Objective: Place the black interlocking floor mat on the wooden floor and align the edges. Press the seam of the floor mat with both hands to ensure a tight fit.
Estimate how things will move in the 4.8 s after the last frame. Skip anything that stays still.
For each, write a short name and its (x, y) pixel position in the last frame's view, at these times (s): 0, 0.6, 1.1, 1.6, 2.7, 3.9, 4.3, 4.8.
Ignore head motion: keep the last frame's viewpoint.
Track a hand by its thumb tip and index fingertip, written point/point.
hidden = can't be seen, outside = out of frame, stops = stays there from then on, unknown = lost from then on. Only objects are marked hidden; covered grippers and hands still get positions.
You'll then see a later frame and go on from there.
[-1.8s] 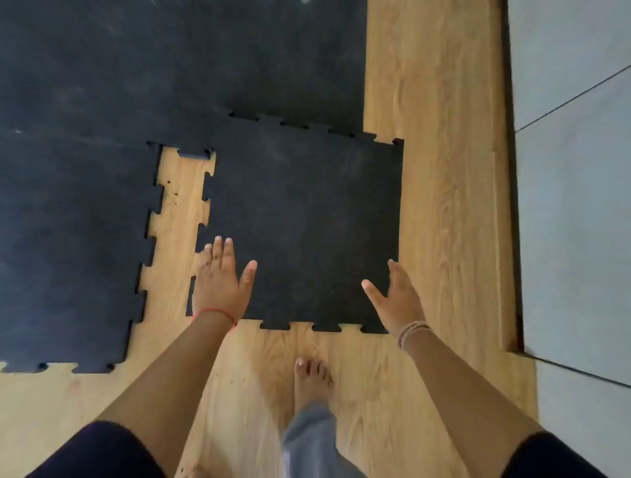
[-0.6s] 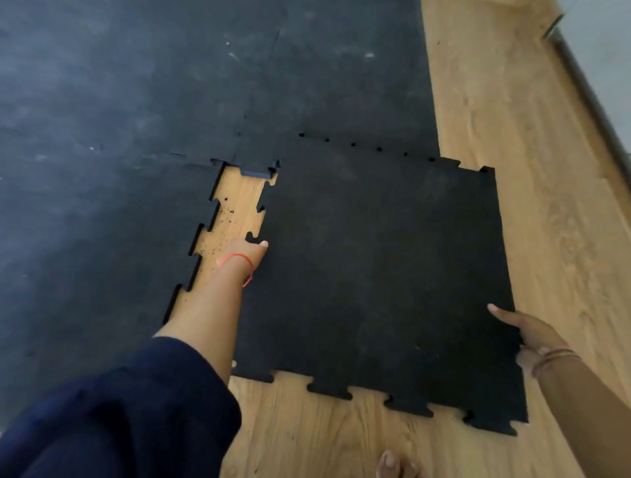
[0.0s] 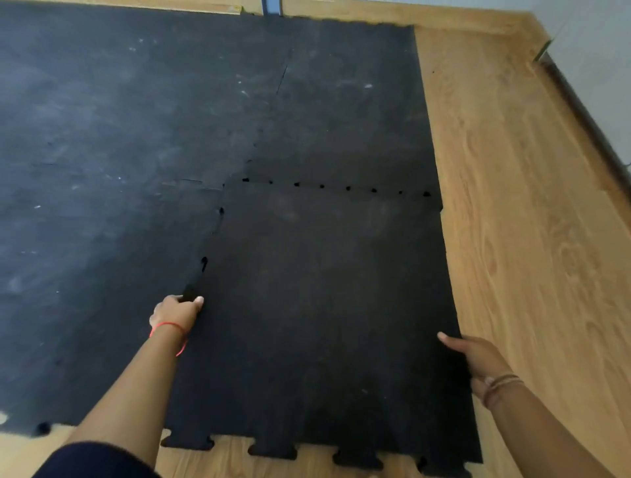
black interlocking floor mat tile: (328, 307) (320, 312) (324, 320) (299, 314) (312, 310) stops
left hand: (199, 298)/(182, 300) (187, 303)/(178, 300) (193, 309)/(170, 304) (173, 389)/(155, 412) (192, 416)/(170, 398) (210, 324)/(181, 304) (216, 322)/(180, 303) (216, 325)/(182, 304)
right hand: (431, 335)/(433, 340) (438, 349)/(458, 351) (285, 304)/(293, 262) (184, 348)/(182, 307) (217, 408)/(188, 353) (220, 299)/(214, 255) (192, 276)/(195, 245) (196, 264)/(202, 249)

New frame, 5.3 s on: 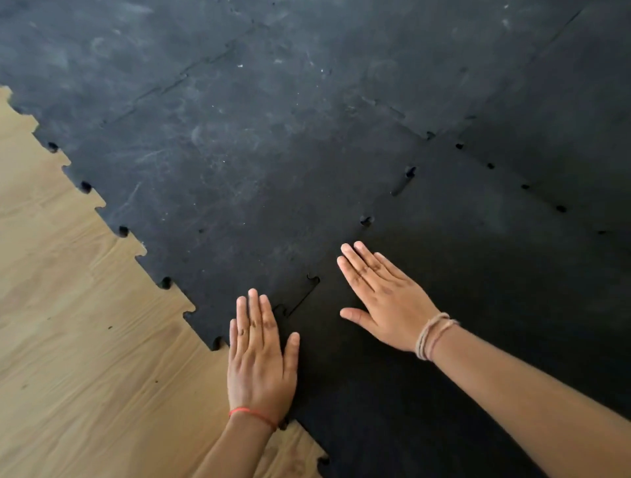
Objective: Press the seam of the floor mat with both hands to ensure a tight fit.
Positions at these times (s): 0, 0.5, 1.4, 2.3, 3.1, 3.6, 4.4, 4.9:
left hand: (297, 330)/(264, 293) (332, 311)/(302, 267) (362, 274)/(342, 238) (367, 292)/(344, 263) (419, 233)/(411, 192) (446, 190)/(447, 156) (451, 172)/(457, 142) (451, 194)/(447, 159)
right hand: (340, 308)/(341, 254) (360, 281)/(375, 220) (370, 215)/(382, 196) (384, 237)/(377, 205) (444, 201)/(472, 169) (450, 198)/(479, 170) (438, 210)/(487, 153) (442, 209)/(506, 156)

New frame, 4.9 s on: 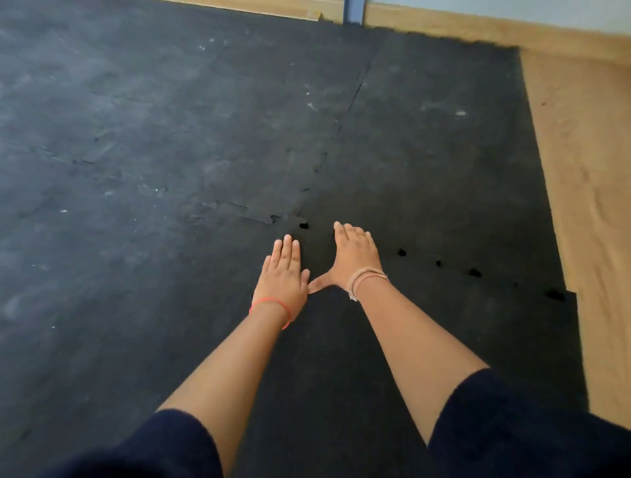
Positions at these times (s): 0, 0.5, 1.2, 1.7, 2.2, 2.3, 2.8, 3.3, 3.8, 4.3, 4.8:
left hand: (306, 269)/(292, 238) (305, 247)/(294, 223) (304, 257)/(297, 228) (318, 269)/(301, 238) (342, 269)/(334, 240) (342, 268)/(334, 241) (368, 277)/(355, 244) (364, 272)/(352, 243) (309, 251)/(293, 223) (371, 276)/(357, 242) (436, 302)/(417, 261)
right hand: (304, 286)/(339, 219) (304, 293)/(336, 226) (306, 302)/(332, 235) (320, 293)/(345, 239) (335, 312)/(359, 248) (335, 317)/(358, 250) (378, 319)/(410, 252) (372, 312)/(408, 254) (313, 304)/(330, 235) (393, 296)/(422, 257) (455, 311)/(488, 280)

